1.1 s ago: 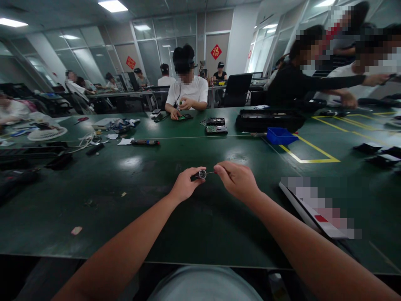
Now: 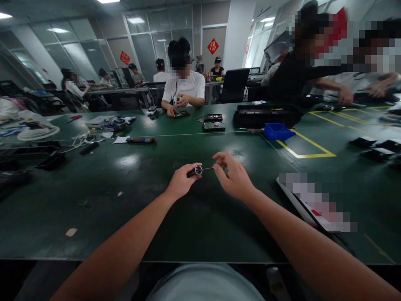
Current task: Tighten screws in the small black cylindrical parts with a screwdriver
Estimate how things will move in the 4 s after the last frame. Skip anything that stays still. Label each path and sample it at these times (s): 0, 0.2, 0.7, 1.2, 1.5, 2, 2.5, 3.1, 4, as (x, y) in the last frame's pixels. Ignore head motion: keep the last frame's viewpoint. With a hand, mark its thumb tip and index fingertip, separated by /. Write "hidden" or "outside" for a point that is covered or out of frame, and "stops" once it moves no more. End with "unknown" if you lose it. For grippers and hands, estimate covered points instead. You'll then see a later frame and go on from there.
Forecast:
small red-handled screwdriver: (212, 168) (213, 168) (214, 163) (218, 162) (216, 162) (215, 163) (216, 163) stops
black cylindrical part with silver rim: (195, 171) (197, 172) (195, 169) (196, 169) (196, 170) (197, 171) (197, 173) (195, 170) (204, 181)
left hand: (200, 176)/(203, 164) (201, 177)/(204, 165) (199, 174)/(201, 162) (200, 174)/(203, 163) (200, 175)/(203, 164) (200, 176)/(203, 164) (201, 178)/(205, 167) (199, 176)/(201, 165) (208, 187)/(208, 182)
right hand: (215, 166)/(212, 160) (216, 163)/(213, 163) (220, 156)/(216, 159) (225, 152)/(221, 157) (221, 154)/(218, 160) (220, 155)/(217, 161) (222, 155)/(219, 161) stops

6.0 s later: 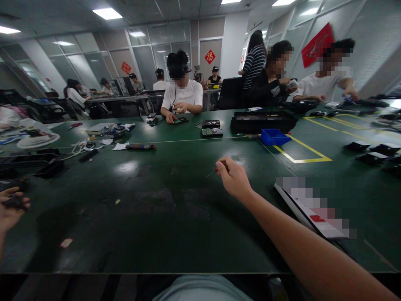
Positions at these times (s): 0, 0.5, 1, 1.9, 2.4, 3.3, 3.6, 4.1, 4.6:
black cylindrical part with silver rim: hidden (119, 169) (194, 176) stops
right hand: (218, 163)/(216, 167) (217, 164)/(215, 167) (215, 168)/(212, 163) (214, 170)/(212, 167) (209, 170)/(219, 177) (213, 169)/(208, 170) (214, 168)/(212, 167) (218, 162)/(214, 166) (220, 161)/(216, 165)

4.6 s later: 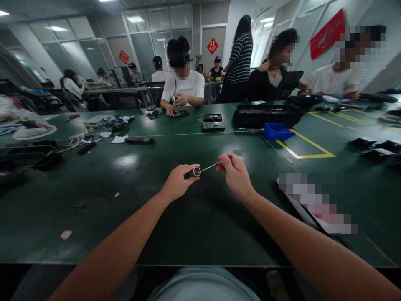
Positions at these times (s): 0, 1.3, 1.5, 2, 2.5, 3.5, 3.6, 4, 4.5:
black cylindrical part with silver rim: (194, 172) (194, 173) (193, 173) (193, 173) (194, 173) (193, 172) (192, 171) (186, 163) (206, 184)
small round insert: hidden hidden hidden hidden hidden (201, 175) (204, 180) (204, 180) (211, 182)
left hand: (197, 178)/(200, 166) (197, 178)/(200, 166) (197, 178)/(200, 165) (196, 178)/(200, 166) (197, 178)/(200, 166) (196, 178)/(199, 167) (195, 177)/(198, 166) (190, 167)/(189, 158) (211, 187)/(215, 181)
right hand: (222, 155)/(218, 159) (217, 160)/(214, 163) (216, 160)/(213, 164) (215, 161)/(212, 164) (218, 160)/(215, 163) stops

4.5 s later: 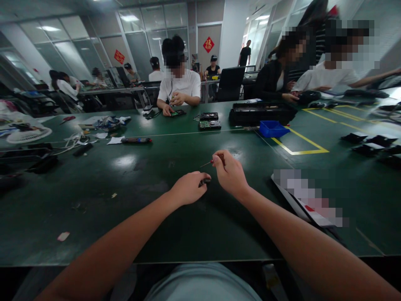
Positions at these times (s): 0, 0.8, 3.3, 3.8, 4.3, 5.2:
black cylindrical part with silver rim: (202, 182) (156, 170) hidden hidden hidden hidden
black cylindrical part with silver rim: hidden hidden hidden hidden (62, 177) (192, 171)
left hand: (206, 185)/(211, 179) (163, 163)/(166, 162) unknown

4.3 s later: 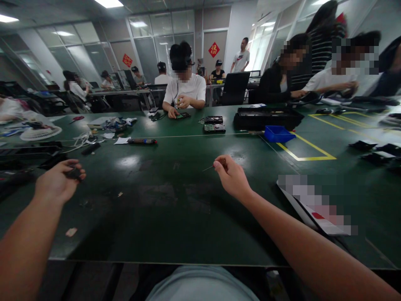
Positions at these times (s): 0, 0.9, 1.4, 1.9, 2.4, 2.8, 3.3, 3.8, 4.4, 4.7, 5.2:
black cylindrical part with silver rim: (74, 174) (197, 173) stops
left hand: (77, 170)/(75, 165) (200, 179)/(204, 169) (199, 178)/(202, 167) (200, 178)/(202, 166) (200, 179)/(203, 167) (199, 179)/(202, 167) (199, 179)/(202, 168) (199, 176)/(201, 165) (200, 178)/(203, 167) stops
right hand: (215, 162)/(215, 163) (221, 161)/(218, 163) (219, 163)/(215, 161) (218, 162)/(216, 163) (216, 166)/(215, 168) (217, 164)/(214, 166) (217, 163)/(216, 161) (221, 158)/(217, 162) (223, 156)/(221, 161) (222, 158)/(220, 162) (220, 158)/(219, 162)

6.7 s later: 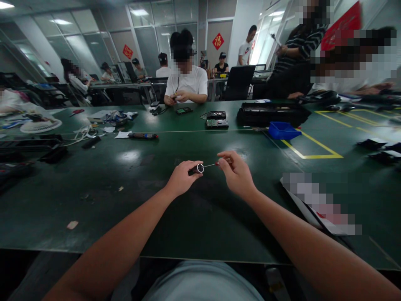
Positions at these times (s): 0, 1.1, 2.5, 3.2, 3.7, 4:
black cylindrical part with silver rim: (197, 169) (196, 166) (197, 169) (197, 171) (196, 170) (190, 158)
left hand: (201, 174)/(204, 162) (200, 171)/(202, 159) (200, 174)/(203, 163) (201, 176)/(204, 165) (199, 175)/(203, 164) (195, 163)/(196, 155)
right hand: (220, 159)/(217, 157) (224, 153)/(220, 156) (230, 153)/(226, 155) (224, 157)/(221, 159) (224, 156)/(222, 159) (219, 156)/(221, 160)

